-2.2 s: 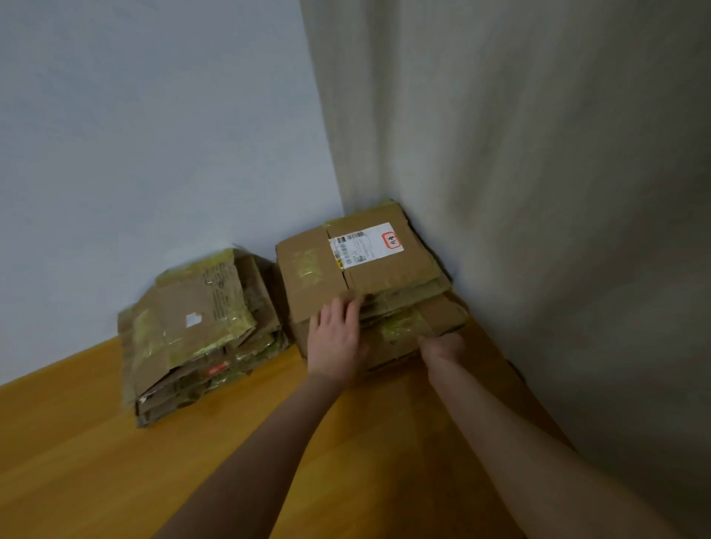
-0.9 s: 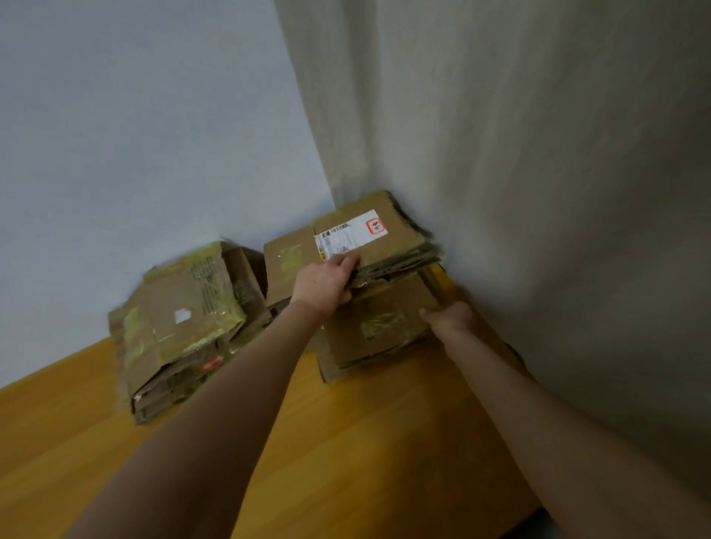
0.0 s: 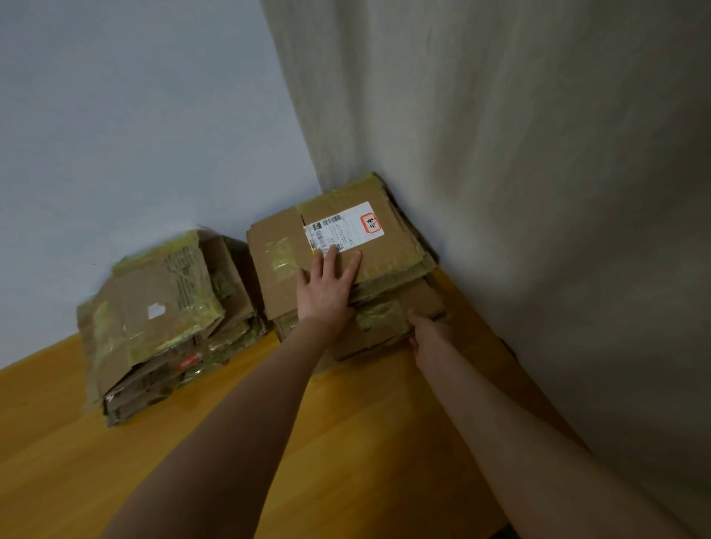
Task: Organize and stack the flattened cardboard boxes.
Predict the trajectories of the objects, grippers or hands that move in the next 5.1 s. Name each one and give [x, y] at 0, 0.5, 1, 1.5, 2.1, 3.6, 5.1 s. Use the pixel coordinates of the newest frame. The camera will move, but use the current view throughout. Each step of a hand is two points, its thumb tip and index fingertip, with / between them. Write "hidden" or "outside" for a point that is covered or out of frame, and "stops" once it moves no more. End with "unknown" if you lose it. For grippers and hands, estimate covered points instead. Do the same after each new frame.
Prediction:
stack of flattened boxes with red-stamped shipping label: [337, 247] [329, 237] [333, 272] stops
flattened vivo box with white label: hidden hidden [387, 314] [366, 377] [341, 415] [256, 381] [306, 387]
flattened brown box with yellow tape: [375, 322] [392, 320] [390, 351] outside outside [365, 512] outside
left hand: [355, 306]/[354, 248] [346, 287]/[345, 234] [378, 331]/[368, 288] [278, 472]/[311, 435] [301, 431]/[251, 386] [182, 448]/[157, 426] [229, 455]/[195, 455]
right hand: [403, 309]/[420, 323] [453, 280]/[455, 288] [456, 259]/[453, 277] [437, 375]/[452, 377] [391, 394]/[428, 379] [363, 412]/[360, 408] [362, 405]/[373, 393]

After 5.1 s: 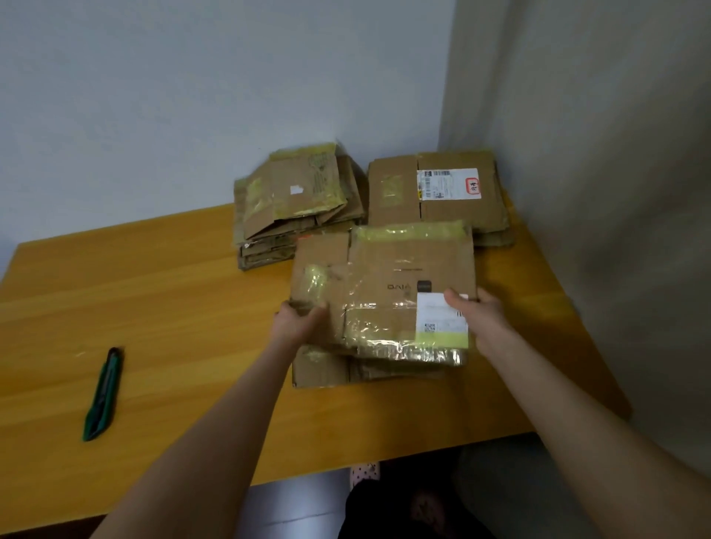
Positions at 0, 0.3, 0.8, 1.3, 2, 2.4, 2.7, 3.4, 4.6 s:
stack of flattened boxes with red-stamped shipping label: [437, 194] [437, 194] [437, 194] [437, 194] [441, 193] [438, 193] [449, 176] [440, 228] [379, 303]
flattened vivo box with white label: [383, 291] [364, 258] [371, 315] [380, 340] [380, 340] [380, 340] [380, 340] [380, 340] hidden
left hand: [327, 303]/[297, 303] [283, 280]/[275, 282] [326, 330]/[284, 314] [375, 280]/[359, 224] [424, 213]/[401, 184] [409, 187]/[372, 197] [417, 162]/[386, 171] [388, 222]/[361, 218] [326, 290]/[299, 286]
right hand: [442, 294]/[450, 292] [440, 255]/[441, 251] [425, 326]/[453, 305] [432, 269]/[463, 236] [478, 214]/[513, 211] [472, 202]/[504, 208] [483, 191]/[510, 195] [491, 244]/[503, 244] [417, 283]/[447, 285]

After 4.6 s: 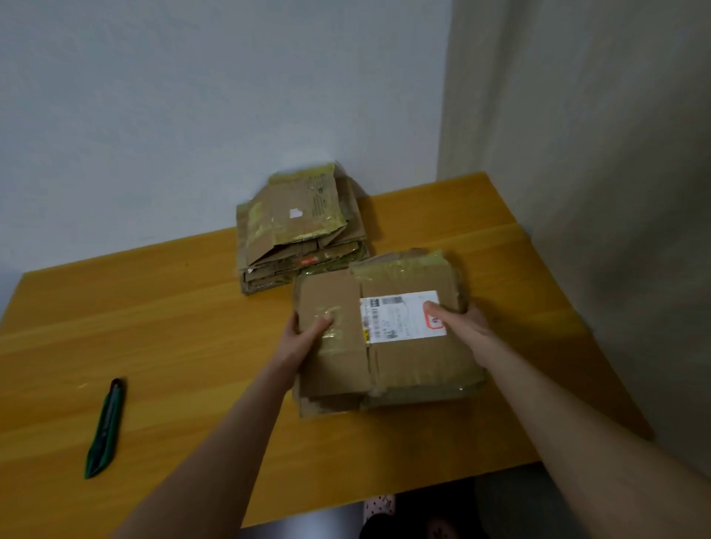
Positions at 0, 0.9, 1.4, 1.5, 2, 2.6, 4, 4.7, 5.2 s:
stack of flattened boxes with red-stamped shipping label: [384, 328] [409, 320] [480, 273] [471, 263] [449, 226] [438, 222] [431, 197] [433, 196] [428, 201]
left hand: [330, 316]/[303, 311] [382, 411]/[352, 324] [451, 343]/[444, 267] [447, 326]/[449, 259] [423, 279]/[429, 219] [439, 280]/[439, 216] [413, 257]/[423, 200] [320, 203]/[304, 182] [334, 228]/[329, 209]
right hand: [422, 306]/[452, 306] [408, 404]/[396, 320] [456, 347]/[470, 267] [448, 330]/[457, 258] [437, 281]/[438, 215] [476, 229]/[506, 222] [438, 262]/[442, 187] [382, 221]/[395, 182] [383, 221]/[394, 186]

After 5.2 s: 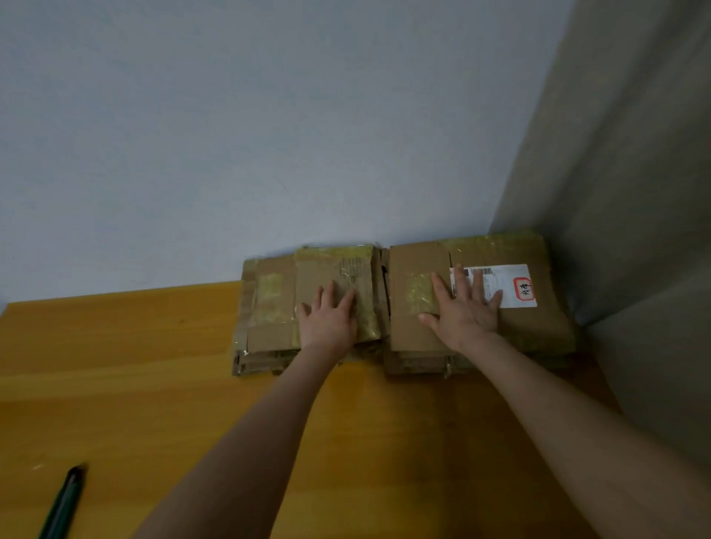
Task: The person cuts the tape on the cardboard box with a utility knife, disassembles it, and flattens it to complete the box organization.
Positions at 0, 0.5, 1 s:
left hand: [357, 313]/[353, 285] [349, 328]/[346, 293] [342, 346]/[337, 307]
right hand: [418, 312]/[436, 269] [444, 369]/[430, 291] [419, 357]/[421, 293]

